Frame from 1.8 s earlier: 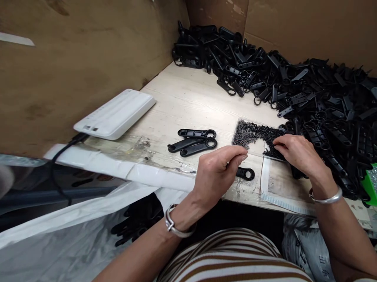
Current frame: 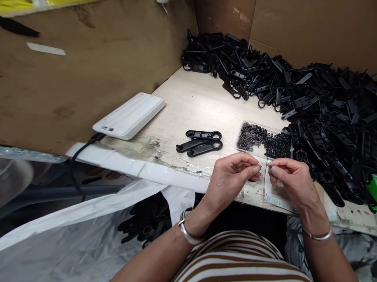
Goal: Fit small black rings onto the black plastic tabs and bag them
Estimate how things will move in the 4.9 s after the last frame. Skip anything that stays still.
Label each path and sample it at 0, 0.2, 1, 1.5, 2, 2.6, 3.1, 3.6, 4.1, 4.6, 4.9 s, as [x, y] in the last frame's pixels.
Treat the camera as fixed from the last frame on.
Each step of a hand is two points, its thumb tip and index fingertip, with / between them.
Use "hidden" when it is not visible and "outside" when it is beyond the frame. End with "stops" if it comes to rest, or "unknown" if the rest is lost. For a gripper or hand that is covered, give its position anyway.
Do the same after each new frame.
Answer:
small black ring: [269, 165] [267, 169] [260, 173] [260, 173] [260, 174] [266, 175] [264, 178] [256, 175] hidden hidden hidden
left hand: [264, 168]/[258, 166] [264, 169]/[256, 166] [264, 174]/[256, 173] [260, 177]/[258, 174] [255, 178]/[259, 178] [239, 175]/[244, 175] [233, 176]/[238, 185] [233, 179]/[236, 187] [233, 179]/[236, 188] [235, 180]/[238, 188] [235, 180]/[237, 188]
right hand: [269, 169]/[267, 166] [265, 172]/[265, 171] [264, 177]/[262, 180] [265, 178]/[261, 179] [263, 179]/[258, 179] [270, 177]/[267, 180] [267, 180]/[264, 184] [259, 177]/[257, 182] [257, 178]/[257, 186] [256, 175]/[260, 185] [256, 175]/[261, 187]

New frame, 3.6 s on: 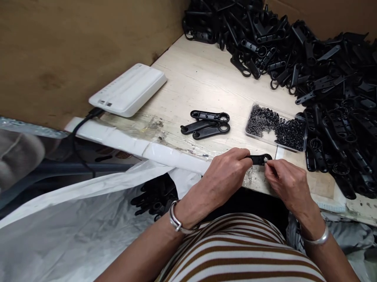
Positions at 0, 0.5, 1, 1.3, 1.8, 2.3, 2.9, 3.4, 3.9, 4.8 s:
black plastic tab with ring end: [256, 160] [255, 160] [255, 159] [256, 160] [255, 160] [255, 159] [258, 160] [270, 161] [268, 161] [272, 163]
left hand: [241, 164]/[244, 173] [241, 164]/[244, 174] [243, 166]/[246, 174] [244, 166]/[245, 175] [244, 167]/[245, 176] [244, 165]/[245, 177] [244, 163]/[247, 171] [263, 168]/[264, 176] [262, 170]/[263, 176] [266, 175]/[270, 178]
right hand: [269, 165]/[267, 169] [266, 166]/[265, 174] [266, 162]/[270, 173] [266, 162]/[271, 175] [266, 160]/[269, 173] [273, 171]/[263, 174] [273, 162]/[269, 162] [275, 162]/[277, 151] [276, 162]/[272, 151] [278, 161]/[274, 146]

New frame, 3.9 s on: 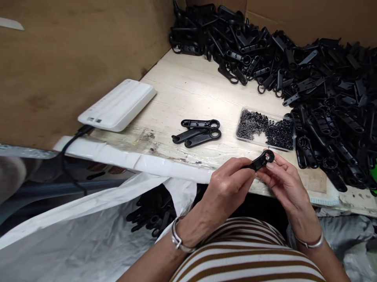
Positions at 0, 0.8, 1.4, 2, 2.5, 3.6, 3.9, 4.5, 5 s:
black plastic tab with ring end: [203, 138] [203, 138] [203, 138] [204, 137] [211, 146] [252, 164] stops
black plastic tab with ring end: [200, 124] [200, 124] [200, 124] [202, 118] [219, 126] stops
black plastic tab with ring end: [188, 135] [188, 135] [188, 135] [195, 129] [207, 136] [197, 134] stops
left hand: [253, 172]/[254, 177] [257, 176]/[261, 179] [202, 144]/[205, 144] [197, 143]/[196, 140] [204, 149]/[207, 144] [248, 134]/[249, 144] [257, 129]/[257, 134] [254, 130]/[255, 135] [268, 135]/[266, 129]
right hand: [266, 163]/[262, 152] [268, 161]/[264, 147] [351, 126]/[354, 105] unknown

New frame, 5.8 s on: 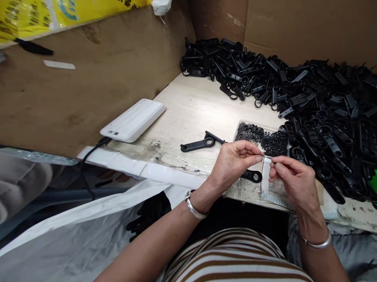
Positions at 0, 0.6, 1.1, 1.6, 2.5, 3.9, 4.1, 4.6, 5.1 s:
black plastic tab with ring end: [249, 175] [249, 175] [249, 175] [251, 176] [255, 179] [255, 172] [259, 173] stops
small black ring: [272, 160] [268, 165] [265, 167] [266, 169] [270, 171] [266, 176] [267, 177] [262, 176] hidden
left hand: [268, 160]/[260, 155] [270, 169]/[263, 165] [267, 172]/[263, 169] [266, 173]/[262, 173] [253, 173]/[259, 173] [248, 174]/[251, 173] [248, 170]/[255, 173] [247, 173]/[257, 178] [249, 173]/[257, 179]
right hand: [274, 165]/[271, 160] [268, 170]/[272, 165] [265, 172]/[267, 171] [266, 171]/[266, 170] [268, 173]/[270, 173] [269, 177]/[268, 181] [270, 178]/[268, 182] [265, 178]/[263, 182] [261, 179]/[261, 184]

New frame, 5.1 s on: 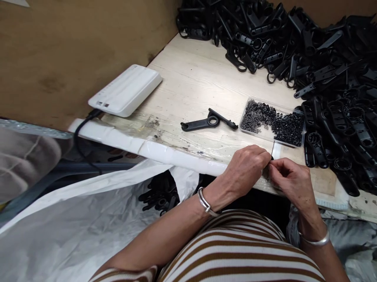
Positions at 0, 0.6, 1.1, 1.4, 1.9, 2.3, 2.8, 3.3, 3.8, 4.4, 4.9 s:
black plastic tab with ring end: [270, 159] [264, 161] [264, 162] [264, 162] [263, 162] [262, 162] [263, 163] [263, 162] [268, 164] [273, 163] [273, 163]
left hand: [257, 159]/[265, 165] [250, 165]/[259, 164] [251, 167]/[258, 167] [252, 166]/[258, 167] [249, 166]/[258, 164] [249, 166]/[257, 164] [250, 165]/[256, 167] [249, 166]/[256, 167] [261, 163]/[266, 162] [259, 163]/[266, 169] [259, 164]/[267, 169]
right hand: [270, 166]/[268, 171] [276, 167]/[274, 170] [274, 166]/[272, 170] [273, 168]/[270, 171] [271, 168]/[268, 171] [273, 169]/[271, 173] [279, 168]/[278, 171] [273, 170]/[273, 175] [277, 171]/[277, 175] [275, 172]/[274, 177] [273, 171]/[274, 176]

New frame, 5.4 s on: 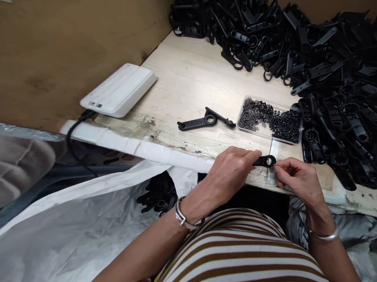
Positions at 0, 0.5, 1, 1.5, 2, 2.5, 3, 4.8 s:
black plastic tab with ring end: [262, 161] [264, 161] [264, 161] [265, 161] [266, 161] [267, 160] [266, 157] [320, 151]
left hand: [249, 164]/[257, 158] [253, 166]/[257, 161] [252, 165]/[259, 161] [250, 164]/[260, 161] [250, 165]/[260, 162] [251, 165]/[259, 164] [251, 161]/[258, 167] [239, 155]/[250, 149]
right hand: [273, 168]/[274, 172] [277, 166]/[274, 171] [271, 165]/[269, 172] [271, 165]/[269, 170] [272, 163]/[271, 171] [269, 162]/[269, 173] [269, 162]/[271, 172] [337, 143]/[341, 118]

